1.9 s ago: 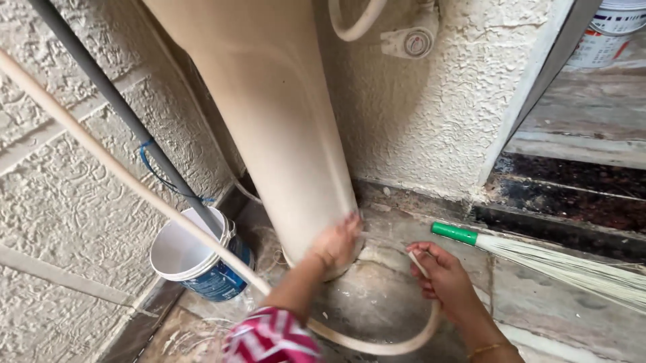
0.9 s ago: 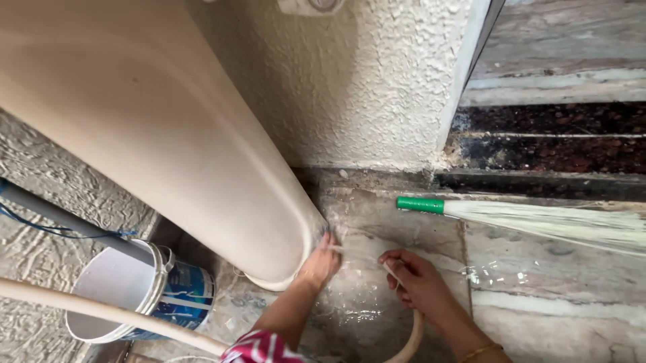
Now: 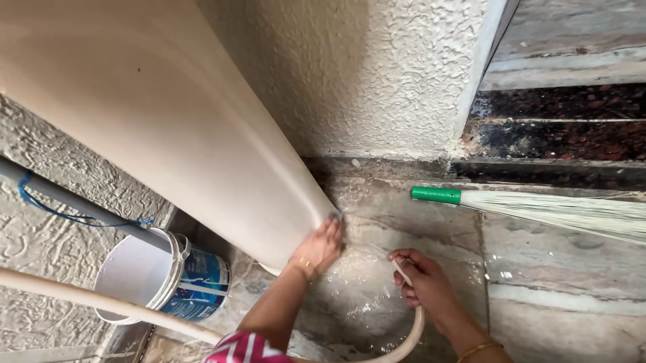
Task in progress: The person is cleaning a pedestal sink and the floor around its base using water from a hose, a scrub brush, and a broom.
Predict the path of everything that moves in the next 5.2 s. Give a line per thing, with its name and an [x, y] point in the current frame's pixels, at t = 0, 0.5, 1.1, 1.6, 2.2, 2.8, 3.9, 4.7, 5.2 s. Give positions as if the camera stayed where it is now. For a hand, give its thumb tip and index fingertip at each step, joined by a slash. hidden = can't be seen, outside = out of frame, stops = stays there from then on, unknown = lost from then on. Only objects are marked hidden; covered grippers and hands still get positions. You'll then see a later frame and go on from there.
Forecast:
beige water hose: [182, 326] [207, 317] [187, 328] [189, 327] [186, 302] [183, 319] [172, 305] [66, 278] [49, 264]
small blue-grey scrubber: [337, 216] [333, 246] [317, 191] [318, 237] [315, 223] [316, 241] [330, 260] [329, 257] [307, 136]
left hand: [331, 250]/[335, 232] [325, 265]/[332, 245] [317, 236]/[322, 209] [312, 266]/[320, 247] [308, 254]/[317, 234] [306, 258]/[312, 239] [319, 264]/[325, 254] [339, 309]/[313, 276] [275, 269]/[259, 235]
right hand: [402, 260]/[392, 261] [396, 268]/[386, 268] [397, 270]/[387, 271] [392, 274]/[381, 274] [382, 251]/[371, 252] [387, 251]/[376, 251] [378, 257]/[371, 251] [338, 252]/[331, 245] [305, 148]/[306, 132]

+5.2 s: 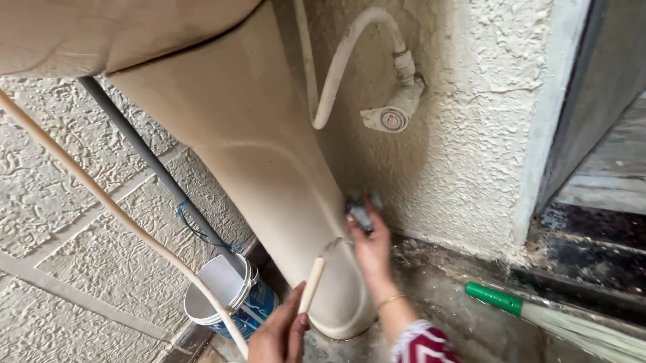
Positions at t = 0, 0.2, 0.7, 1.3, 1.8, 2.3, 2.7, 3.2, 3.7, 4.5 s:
beige water hose: [172, 258] [172, 232] [177, 256] [200, 273] [202, 292] [222, 282] [213, 301] [231, 289] [224, 320] [228, 311]
small blue-grey scrubber: [361, 212] [368, 245] [355, 240] [354, 305] [357, 287] [367, 273] [363, 278] [371, 295] [382, 278] [371, 277]
left hand: [302, 316]/[299, 283] [292, 303]/[288, 273] [286, 320]/[279, 291] [304, 353]/[297, 325] [306, 349]/[301, 320] [319, 349]/[316, 319] [319, 354]/[317, 323] outside/[321, 341] stops
right hand: [357, 222]/[363, 208] [360, 247]/[367, 244] [347, 249]/[355, 226] [358, 303]/[365, 297] [361, 286]/[365, 280] [363, 283]/[368, 280] [363, 289]/[365, 285] [375, 292]/[378, 289] [386, 283]/[388, 284] [367, 285]/[371, 281]

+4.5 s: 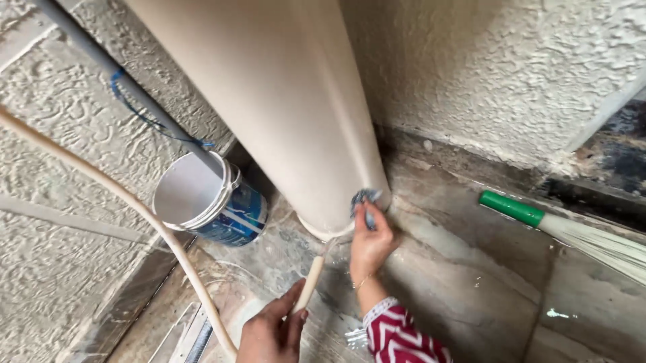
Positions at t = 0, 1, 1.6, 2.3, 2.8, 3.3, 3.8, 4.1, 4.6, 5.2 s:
beige water hose: [172, 241] [156, 236] [168, 241] [173, 250] [167, 256] [171, 245] [169, 249] [179, 242] [168, 245] [169, 233]
small blue-grey scrubber: [365, 203] [352, 225] [369, 201] [366, 215] [353, 235] [369, 220] [368, 220] [369, 225] [371, 202] [375, 200]
left hand: [302, 311]/[300, 274] [306, 307]/[301, 274] [308, 314]/[305, 278] [314, 314]/[310, 280] [315, 314]/[311, 278] [317, 311]/[312, 275] [326, 310]/[324, 274] stops
right hand: [360, 211]/[366, 207] [346, 230]/[350, 222] [357, 209]/[364, 204] [360, 221]/[364, 221] [350, 236]/[353, 227] [372, 221]/[376, 217] [368, 226]/[372, 224] [371, 226]/[376, 223] [374, 201]/[382, 196] [377, 196]/[384, 190]

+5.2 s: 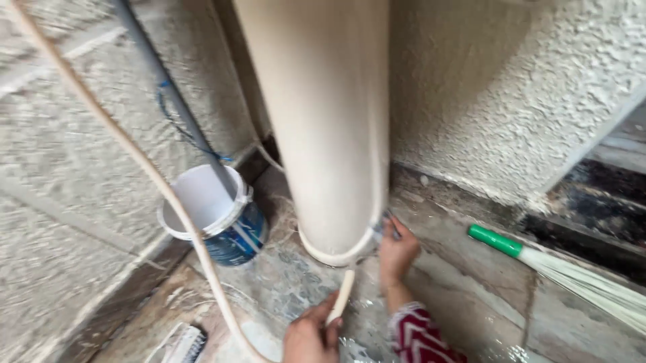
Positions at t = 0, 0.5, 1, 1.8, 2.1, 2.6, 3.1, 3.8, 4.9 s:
beige water hose: [192, 230] [218, 228] [239, 239] [229, 216] [259, 211] [251, 223] [261, 223] [229, 222] [199, 243]
small blue-grey scrubber: [383, 227] [358, 281] [365, 288] [315, 170] [321, 201] [339, 237] [350, 242] [338, 232] [327, 248]
left hand: [337, 324]/[337, 290] [377, 317]/[359, 313] [371, 285]/[362, 273] [311, 183]/[308, 179] [323, 208]/[320, 195] [340, 237]/[321, 228] [355, 241]/[333, 236] [341, 249]/[342, 232] [309, 267]/[320, 254]
right hand: [386, 223]/[392, 218] [380, 267]/[366, 269] [380, 273]/[388, 260] [357, 230]/[361, 215] [354, 238]/[356, 225] [368, 243]/[371, 235] [378, 243]/[380, 236] [375, 255]/[370, 238] [358, 288]/[355, 281]

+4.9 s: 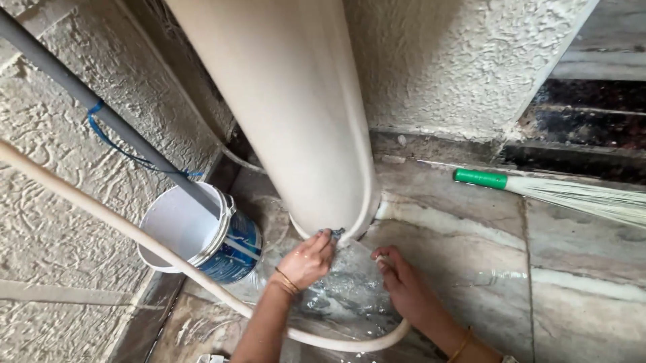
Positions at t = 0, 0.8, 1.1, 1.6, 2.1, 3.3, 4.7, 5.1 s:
beige water hose: [207, 283] [202, 289] [224, 286] [232, 290] [248, 275] [235, 240] [253, 233] [255, 248]
small blue-grey scrubber: [334, 235] [372, 201] [379, 203] [363, 215] [359, 197] [297, 175] hidden [319, 228]
left hand: [324, 260]/[329, 243] [377, 225]/[379, 211] [381, 228]/[382, 212] [341, 238]/[351, 232] [343, 232]/[358, 212] [312, 185]/[291, 171] [312, 195]/[309, 188] [324, 232]/[311, 224]
right hand: [380, 263]/[374, 258] [408, 261]/[401, 261] [419, 247]/[411, 247] [396, 246]/[388, 245] [402, 239]/[393, 236] [415, 220]/[407, 216] [388, 215]/[382, 209] [384, 234]/[382, 233]

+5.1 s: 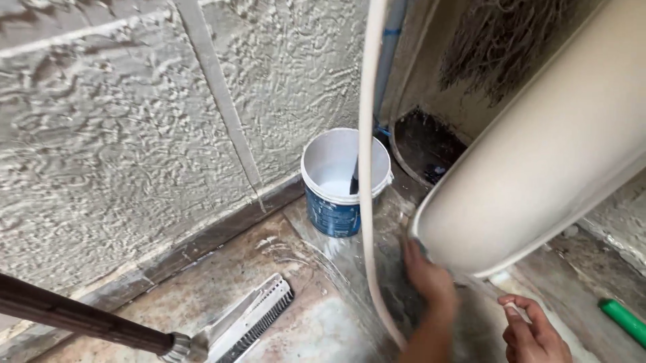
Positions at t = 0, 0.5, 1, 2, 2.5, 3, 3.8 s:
beige water hose: [366, 222] [378, 226] [369, 230] [377, 234] [370, 237] [380, 241] [361, 235]
small blue-grey scrubber: [421, 248] [422, 230] [415, 215] [451, 254] [434, 250] [497, 270] hidden
left hand: [425, 255]/[415, 239] [424, 247]/[417, 226] [421, 237]/[422, 212] [467, 277]/[453, 249] [440, 257]/[434, 243] [486, 311]/[484, 299] [538, 281]/[537, 273]
right hand: [509, 307]/[503, 303] [502, 302]/[494, 302] [497, 298]/[490, 294] [527, 306]/[519, 298] [543, 317]/[531, 309] [562, 353]/[549, 345] outside

